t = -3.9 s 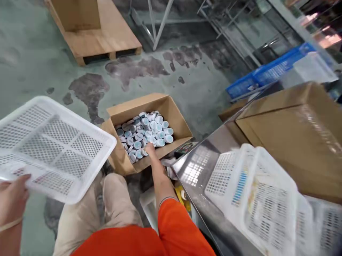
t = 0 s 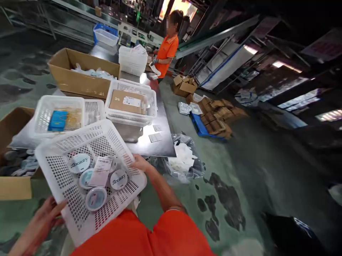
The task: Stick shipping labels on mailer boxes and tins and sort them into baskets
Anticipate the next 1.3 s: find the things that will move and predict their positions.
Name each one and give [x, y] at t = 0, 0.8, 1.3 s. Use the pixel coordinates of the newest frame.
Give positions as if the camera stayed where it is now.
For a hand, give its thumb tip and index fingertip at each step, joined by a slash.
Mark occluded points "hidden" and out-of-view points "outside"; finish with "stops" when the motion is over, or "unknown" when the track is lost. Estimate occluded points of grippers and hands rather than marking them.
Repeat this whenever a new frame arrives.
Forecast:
white perforated plastic basket: [91, 178] [129, 151] [129, 138]
white shipping label: [100, 171] [138, 150] [138, 140]
bunch of round blue-and-white tins: [97, 178] [138, 154] [137, 144]
left hand: [71, 201]/[61, 196] [138, 166]/[132, 167] [142, 155]/[136, 158]

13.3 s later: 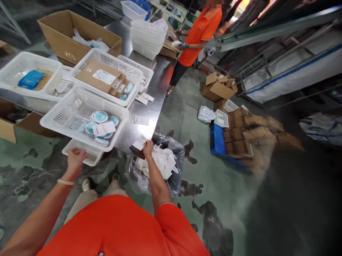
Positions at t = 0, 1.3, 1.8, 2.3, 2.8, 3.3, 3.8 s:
small white perforated basket: [83, 151] [87, 149] [68, 169] [84, 182] [82, 186] [66, 204] outside
white shipping label: [140, 143] [71, 195] [50, 195] [48, 192] outside outside hidden
left hand: [88, 149]/[79, 149] [70, 191]/[75, 191] [49, 191]/[50, 191] [48, 187]/[48, 185] outside outside unknown
right hand: [144, 144]/[145, 145] [94, 165]/[93, 165] [94, 182]/[92, 180] [101, 191]/[101, 190] [102, 190]/[101, 188] [85, 199]/[85, 199] [31, 238]/[33, 242]

